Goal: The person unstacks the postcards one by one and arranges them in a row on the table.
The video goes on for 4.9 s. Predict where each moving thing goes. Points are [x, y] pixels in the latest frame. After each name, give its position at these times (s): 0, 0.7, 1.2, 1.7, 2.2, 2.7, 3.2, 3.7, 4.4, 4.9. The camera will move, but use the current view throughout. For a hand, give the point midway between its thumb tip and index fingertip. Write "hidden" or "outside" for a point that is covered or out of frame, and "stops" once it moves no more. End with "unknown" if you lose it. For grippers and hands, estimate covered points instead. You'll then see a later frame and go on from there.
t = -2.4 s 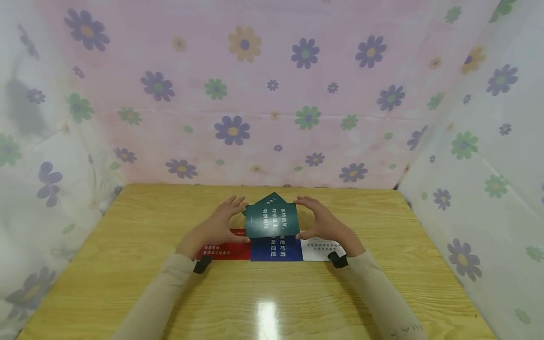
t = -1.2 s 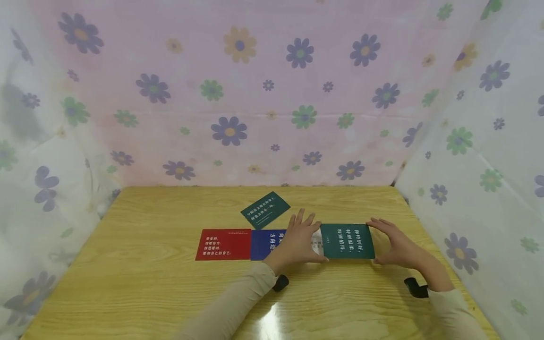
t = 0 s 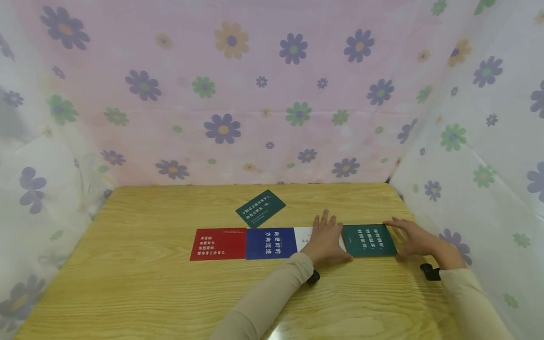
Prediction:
left hand: [342, 243] [341, 241] [340, 239] [313, 234] [257, 221] [237, 211] [239, 207] stops
right hand: [383, 241] [380, 238] [380, 240] [342, 244] [295, 235] [269, 207] [258, 207] [259, 209] [262, 206] [263, 209]

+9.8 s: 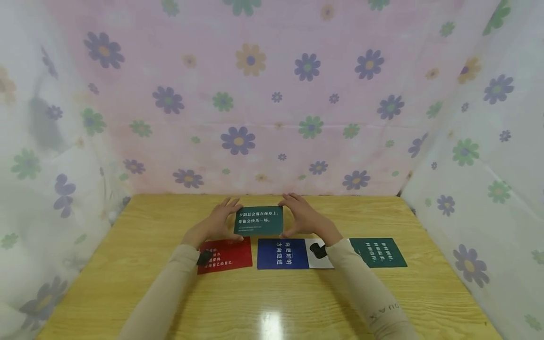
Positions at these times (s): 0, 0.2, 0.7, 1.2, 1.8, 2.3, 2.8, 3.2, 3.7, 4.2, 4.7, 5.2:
green postcard with two lines of text: [258, 220] [257, 223] [250, 230] [238, 233] [222, 241] [204, 244] [187, 249] [174, 255] stops
left hand: [238, 222] [236, 224] [226, 231] [213, 237] [196, 242] [180, 246] [162, 253] [146, 259] [139, 261] [141, 262] [144, 261] [146, 259]
right hand: [274, 221] [272, 223] [266, 229] [256, 233] [239, 237] [222, 239] [206, 246] [193, 252] unknown

